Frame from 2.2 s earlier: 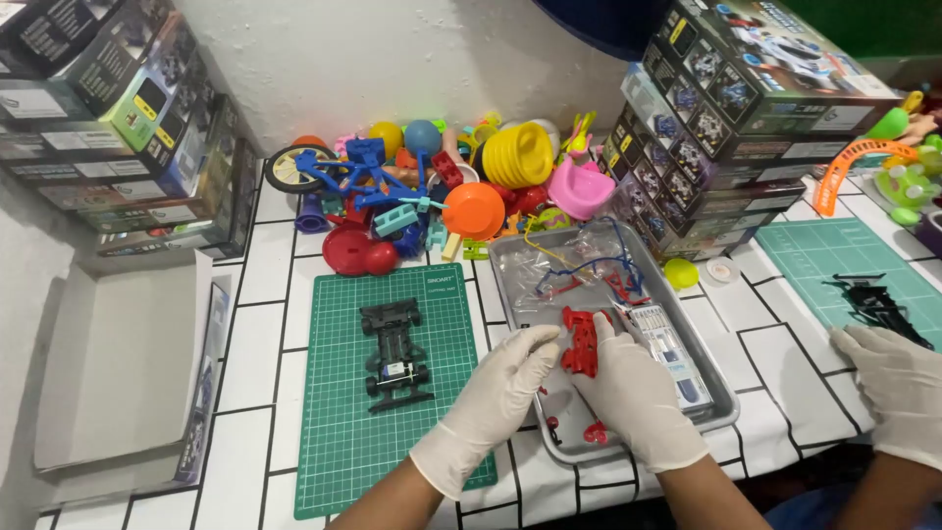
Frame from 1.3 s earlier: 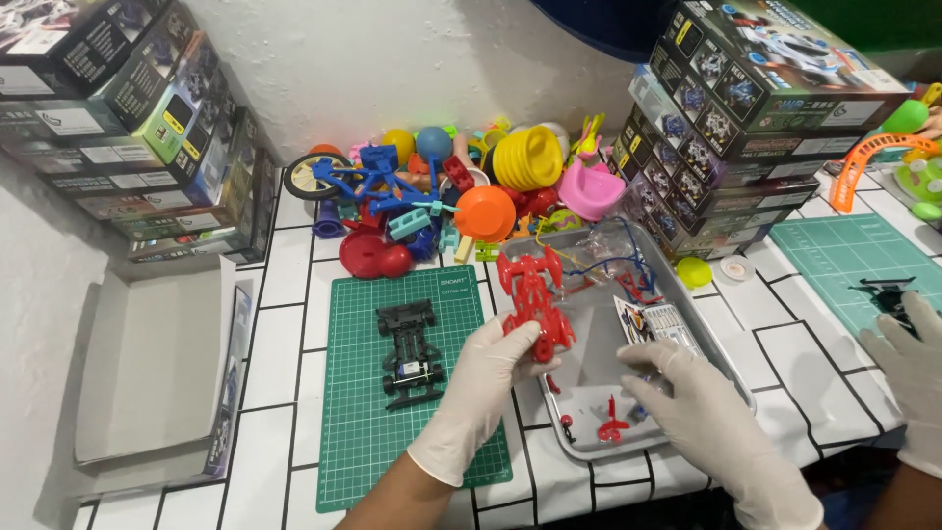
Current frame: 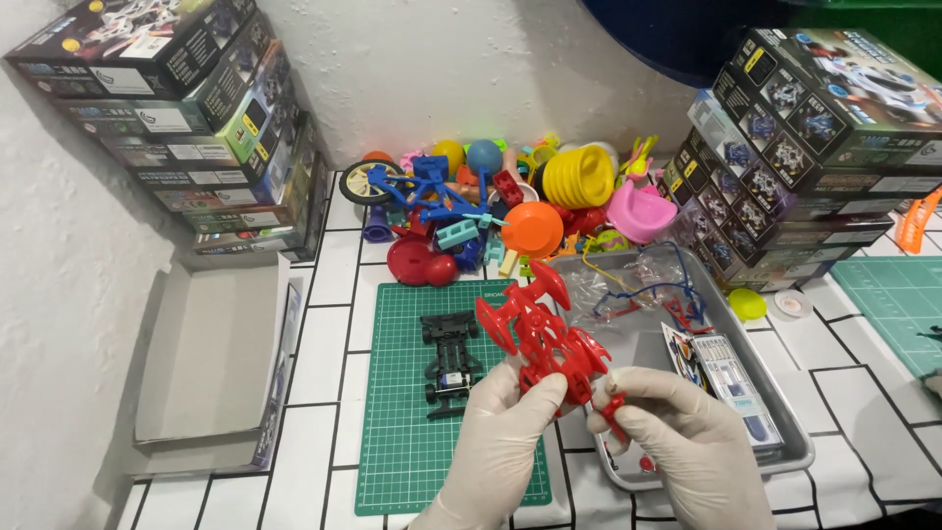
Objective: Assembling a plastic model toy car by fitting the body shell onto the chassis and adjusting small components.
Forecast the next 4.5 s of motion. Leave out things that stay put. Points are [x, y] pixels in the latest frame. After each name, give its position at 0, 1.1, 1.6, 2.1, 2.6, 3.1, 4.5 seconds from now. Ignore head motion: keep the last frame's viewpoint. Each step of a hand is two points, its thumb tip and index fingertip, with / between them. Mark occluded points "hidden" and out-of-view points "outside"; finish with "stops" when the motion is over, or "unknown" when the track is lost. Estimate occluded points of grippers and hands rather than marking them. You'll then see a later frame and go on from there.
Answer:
red car body shell: [545, 339] [544, 354] [544, 350] [566, 350] [588, 381] [596, 384] [607, 378]
small red spoiler piece: [612, 412] hidden hidden [615, 437] [600, 470] [599, 476] [599, 450]
left hand: [560, 377]/[573, 350] [585, 390]/[581, 358] [583, 392]/[580, 361] [582, 396]/[598, 366] [593, 429]/[616, 419] [585, 427]/[605, 411] [590, 426]/[607, 392]
right hand: [617, 411]/[607, 390] [600, 400]/[609, 388] [603, 403]/[603, 383] [700, 425]/[704, 359] [598, 451]/[585, 380] [620, 433]/[598, 409] [602, 424]/[594, 384]

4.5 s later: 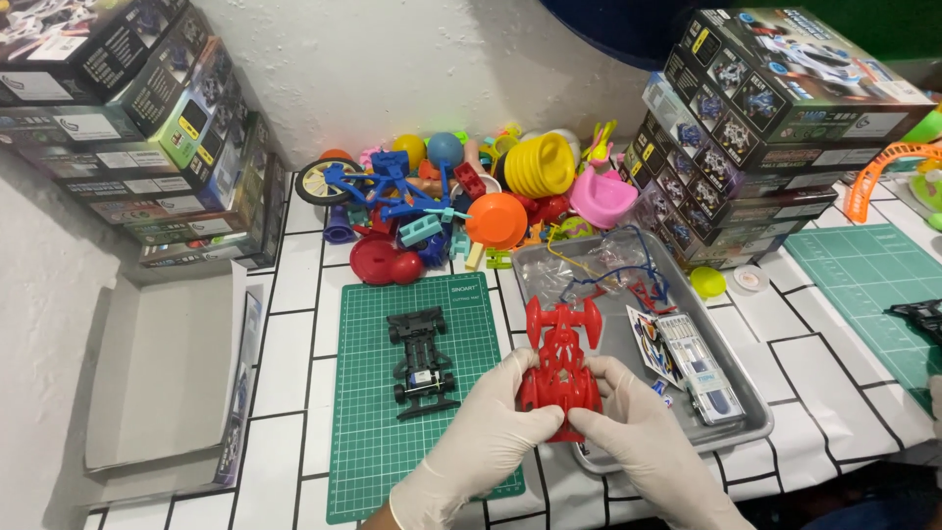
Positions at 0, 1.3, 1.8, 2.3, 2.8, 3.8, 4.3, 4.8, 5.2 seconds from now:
red car body shell: [561, 365] [596, 361] [583, 365] stops
small red spoiler piece: [565, 436] [616, 409] stops
small black plastic clip: hidden [552, 344] [552, 344] [552, 344] [550, 343] [462, 350] [421, 349] [434, 352] [418, 352]
left hand: [555, 413]/[570, 378] [364, 363]/[371, 341] [367, 368]/[380, 351] [371, 369]/[384, 355] [377, 371]/[386, 350] [435, 357]/[440, 362] [402, 347]/[408, 359] [410, 349]/[422, 349] [393, 348]/[407, 355]
right hand: [567, 410]/[560, 370] [622, 378]/[619, 359] [623, 372]/[617, 365] [559, 363]/[564, 356] [560, 353]/[564, 359] [484, 342]/[470, 348] [443, 362]/[432, 315] [443, 365]/[437, 337] [474, 352]/[458, 329]

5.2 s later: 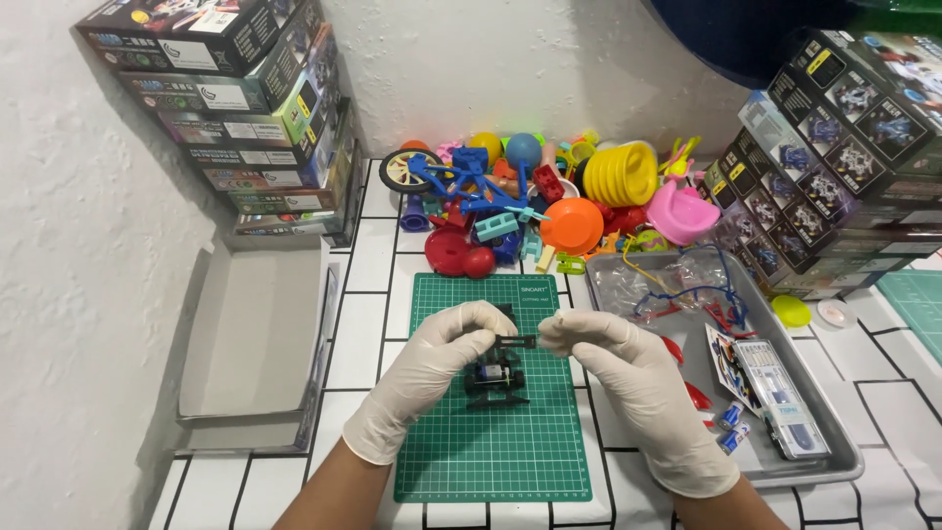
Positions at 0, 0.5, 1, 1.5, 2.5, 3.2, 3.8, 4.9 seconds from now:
black toy car chassis: [495, 361] [495, 361] [495, 361] [495, 361] [495, 343] [499, 329] [474, 308] [479, 307]
small black plastic clip: [517, 342] [465, 322] [473, 327] [491, 335] [519, 339] [530, 318] [509, 279] [497, 306]
left hand: [496, 334]/[509, 342] [453, 318]/[462, 326] [463, 323]/[469, 330] [481, 325]/[494, 330] [478, 329]/[485, 336] [487, 328]/[503, 310] [466, 312]/[473, 287] [468, 306]/[476, 289]
right hand: [575, 348]/[558, 323] [608, 310]/[588, 349] [526, 325]/[507, 292] [502, 345]/[494, 323] [510, 346]/[509, 333] [525, 328]/[530, 309] [508, 287]/[516, 266] [496, 314]/[497, 296]

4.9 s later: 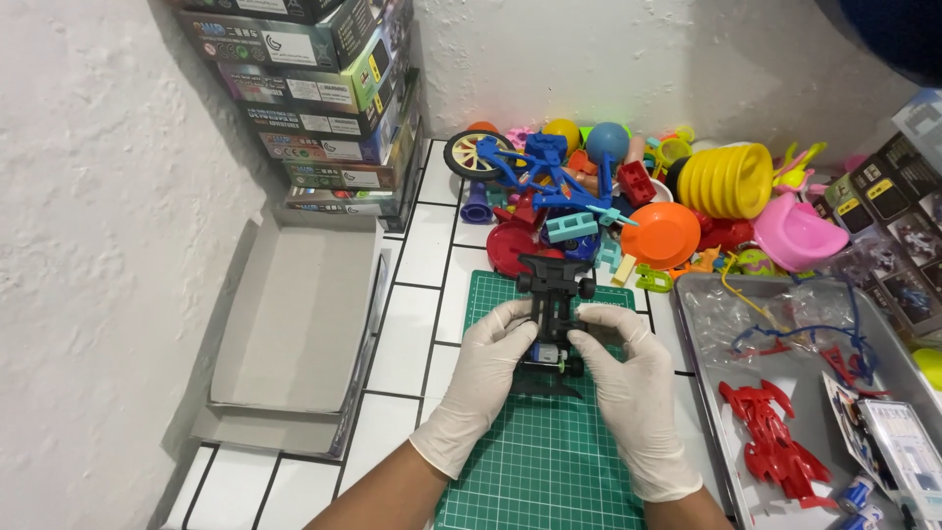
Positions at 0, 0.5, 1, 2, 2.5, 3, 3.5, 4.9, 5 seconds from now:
black toy car chassis: [552, 324] [555, 329] [557, 331] [551, 327] [551, 335] [553, 341] [553, 344] [522, 327] [522, 328]
small black plastic clip: [574, 325] [552, 327] [554, 331] hidden hidden hidden hidden hidden hidden
left hand: [539, 320]/[548, 302] [543, 330]/[554, 305] [545, 334]/[551, 300] [538, 324]/[542, 297] [545, 328]/[548, 298] [543, 325]/[559, 314] [553, 323]/[559, 320] [526, 296]/[549, 290] [520, 296]/[547, 292]
right hand: [573, 335]/[576, 314] [566, 337]/[566, 319] [567, 335]/[567, 315] [565, 331]/[567, 314] [564, 335]/[567, 326] [565, 332]/[559, 329] [555, 335]/[553, 331] [564, 343]/[553, 330] [561, 350]/[552, 332]

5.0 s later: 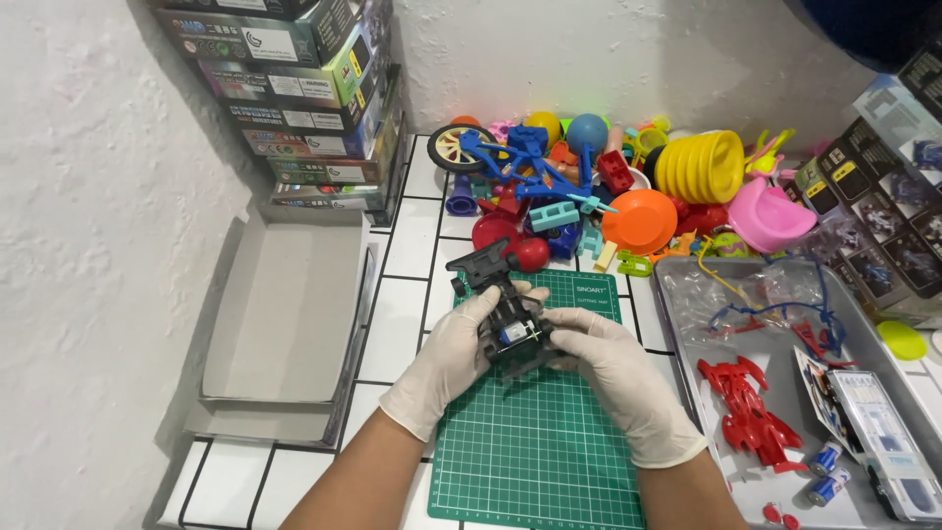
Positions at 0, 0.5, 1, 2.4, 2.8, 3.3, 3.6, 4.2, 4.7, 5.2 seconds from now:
black toy car chassis: [506, 312] [503, 313] [504, 314] [508, 319] [525, 345] [523, 345] [525, 346] [524, 345] [523, 345] [519, 337]
left hand: [503, 281]/[530, 278] [495, 287]/[530, 287] [512, 282]/[530, 278] [512, 281]/[525, 278] [545, 319]/[548, 314] [547, 322]/[546, 318] [554, 322]/[552, 321] [557, 322]/[556, 322] [557, 322]/[554, 319] [530, 312]/[556, 314]
right hand: [544, 332]/[535, 317] [572, 304]/[556, 355] [580, 354]/[539, 328] [540, 339]/[538, 350] [558, 320]/[560, 282] [571, 336]/[548, 297] [581, 338]/[555, 301] [569, 318]/[563, 292] [557, 315]/[555, 294] [650, 340]/[649, 338]

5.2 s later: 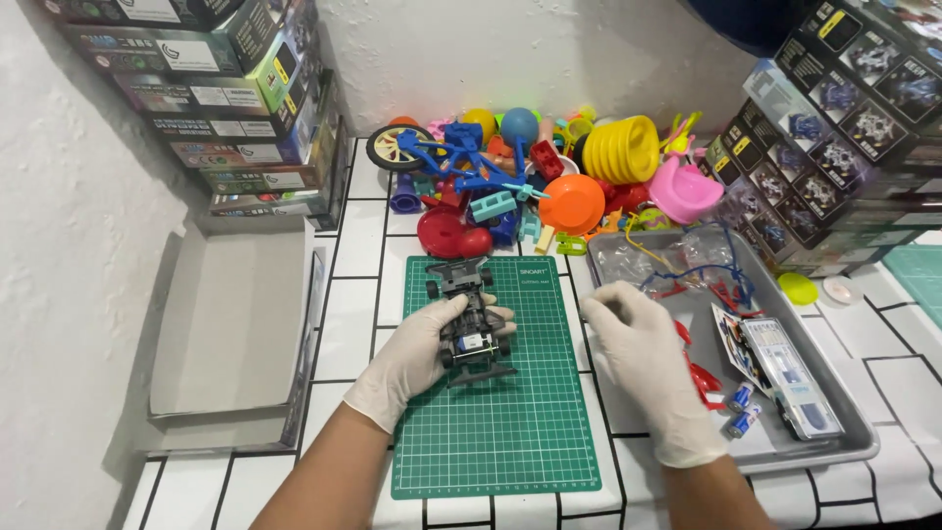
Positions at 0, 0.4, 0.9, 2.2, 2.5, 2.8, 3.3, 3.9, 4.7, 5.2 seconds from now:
red car body shell: [698, 371] [698, 371] [698, 371] [672, 357] [668, 358] [667, 356] [668, 359] [721, 344] [679, 367] [676, 372]
black toy car chassis: [468, 321] [481, 328] [484, 377] [497, 372] [498, 372] [498, 373] [495, 376] [495, 374] [497, 374] [492, 346]
left hand: [476, 296]/[501, 296] [464, 295]/[508, 303] [463, 349]/[505, 348] [479, 346]/[518, 344] [480, 344]/[519, 344] [482, 342]/[521, 342] [477, 345]/[516, 345] [478, 344]/[515, 342] [478, 343]/[518, 340] [497, 318]/[501, 345]
right hand: [586, 310]/[586, 309] [728, 376]/[726, 388] [789, 395]/[766, 399] [663, 397]/[682, 343] [664, 399]/[680, 352] [660, 398]/[673, 351] [660, 387]/[688, 332] [720, 370]/[724, 317] [659, 389]/[690, 352] [682, 413]/[694, 365]

